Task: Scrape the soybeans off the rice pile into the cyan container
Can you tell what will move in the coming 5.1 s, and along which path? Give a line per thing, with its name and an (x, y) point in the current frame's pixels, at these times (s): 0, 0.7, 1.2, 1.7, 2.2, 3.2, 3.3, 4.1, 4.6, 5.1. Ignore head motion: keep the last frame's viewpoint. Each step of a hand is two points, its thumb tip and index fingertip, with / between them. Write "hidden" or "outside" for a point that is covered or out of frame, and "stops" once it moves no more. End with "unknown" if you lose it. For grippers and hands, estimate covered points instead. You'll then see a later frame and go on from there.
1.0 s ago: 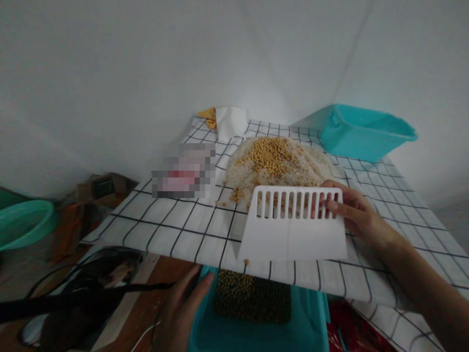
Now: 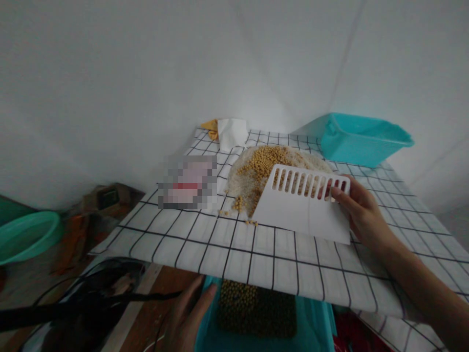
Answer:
white slotted plastic scraper: (305, 202) (303, 202) (304, 201) (306, 199) (310, 196) (293, 201) (292, 203) (284, 215) (278, 217) (274, 221)
left hand: (206, 289)/(210, 286) (208, 302)/(209, 291) (205, 294)/(207, 285) (208, 289)/(207, 282) unknown
right hand: (332, 188)/(330, 185) (329, 189)/(328, 186) (330, 189)/(329, 187) (331, 188)/(332, 187) (334, 187)/(333, 186) (320, 196)/(322, 193) (319, 197)/(321, 195) (313, 205)/(315, 203) (307, 215)/(306, 196) (306, 217)/(297, 197)

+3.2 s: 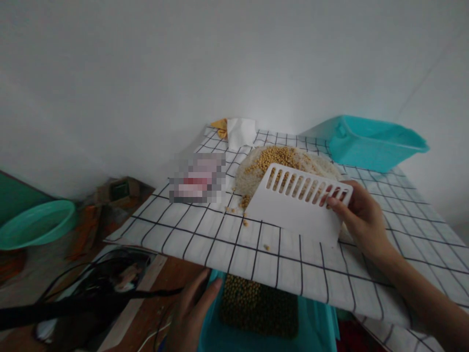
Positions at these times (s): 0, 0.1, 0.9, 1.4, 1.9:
white slotted plastic scraper: (299, 202) (298, 204) (290, 215) (283, 218) (279, 221)
left hand: (214, 289)/(216, 283) (209, 283)/(213, 281) (211, 280)/(208, 275) (208, 280)/(210, 278) (210, 293)/(210, 284)
right hand: (327, 198)/(329, 196) (326, 199)/(328, 197) (319, 207)/(321, 205) (313, 217)/(312, 198) (312, 219)/(304, 198)

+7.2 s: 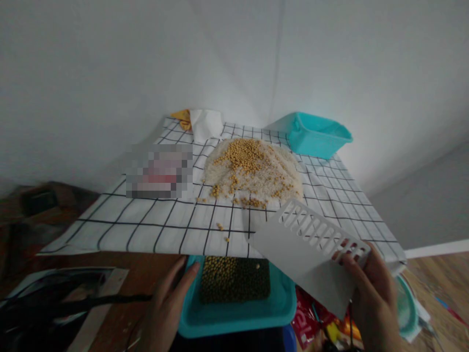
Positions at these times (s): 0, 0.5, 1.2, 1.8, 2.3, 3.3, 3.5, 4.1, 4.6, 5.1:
white slotted plastic scraper: (311, 252) (268, 211) (311, 201) (304, 203) (315, 202) (311, 218) (315, 209) (316, 221) (310, 213) (307, 214)
left hand: (185, 278)/(193, 268) (177, 276)/(180, 268) (176, 282)/(182, 273) (188, 275)/(195, 270) (184, 274)/(191, 266) (183, 273)/(186, 268) (184, 273)/(187, 268) (177, 284)/(191, 270) stops
right hand: (345, 255)/(344, 246) (297, 210)/(297, 204) (334, 203)/(336, 202) (330, 204)/(329, 202) (341, 208)/(342, 208) (339, 210)/(339, 209) (341, 209)/(340, 209) (347, 216)/(345, 220) (337, 210)/(337, 207) (335, 211)/(334, 208)

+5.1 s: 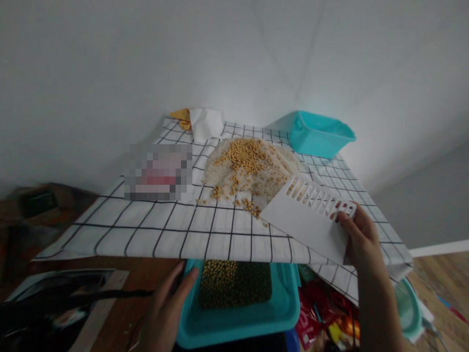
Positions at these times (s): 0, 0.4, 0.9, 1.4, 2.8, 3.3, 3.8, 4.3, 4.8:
right hand: (340, 212)/(339, 208) (340, 216)/(340, 213) (345, 216)/(345, 215) (340, 214)/(339, 214) (343, 214)/(343, 212) (343, 213)/(343, 212) (342, 214)/(341, 213) (339, 214)/(338, 212) (338, 213)/(337, 213)

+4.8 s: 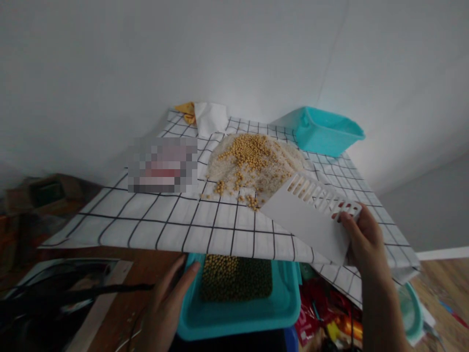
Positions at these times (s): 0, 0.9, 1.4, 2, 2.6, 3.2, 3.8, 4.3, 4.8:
white slotted plastic scraper: (313, 214) (318, 209) (314, 201) (302, 205) (326, 210) (329, 247) (316, 233) (310, 232) (287, 209)
left hand: (181, 279)/(188, 266) (187, 282)/(196, 268) (182, 282)/(189, 270) (181, 282)/(189, 269) (185, 279)/(195, 268) (178, 280)/(190, 264) (185, 283)/(193, 269) (189, 277)/(193, 267) (190, 276)/(190, 268)
right hand: (343, 214)/(341, 214) (346, 211)/(344, 212) (340, 201)/(338, 202) (331, 203)/(329, 202) (356, 215)/(358, 217) (364, 254)/(363, 252) (348, 234)/(348, 233) (341, 230)/(341, 229) (318, 205)/(318, 203)

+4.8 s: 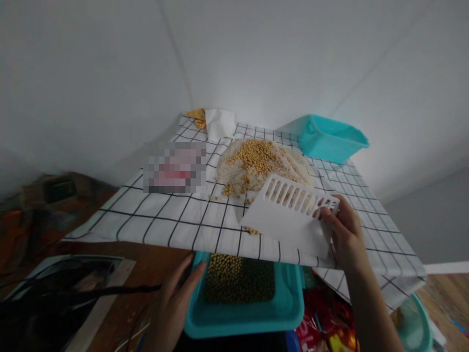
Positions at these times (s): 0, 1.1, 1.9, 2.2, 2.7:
white slotted plastic scraper: (292, 213) (311, 205) (313, 203) (313, 203) (303, 211)
right hand: (323, 209)/(323, 208) (340, 204)/(340, 207) (344, 204)/(343, 208) (343, 204)/(343, 208) (337, 209)/(337, 210)

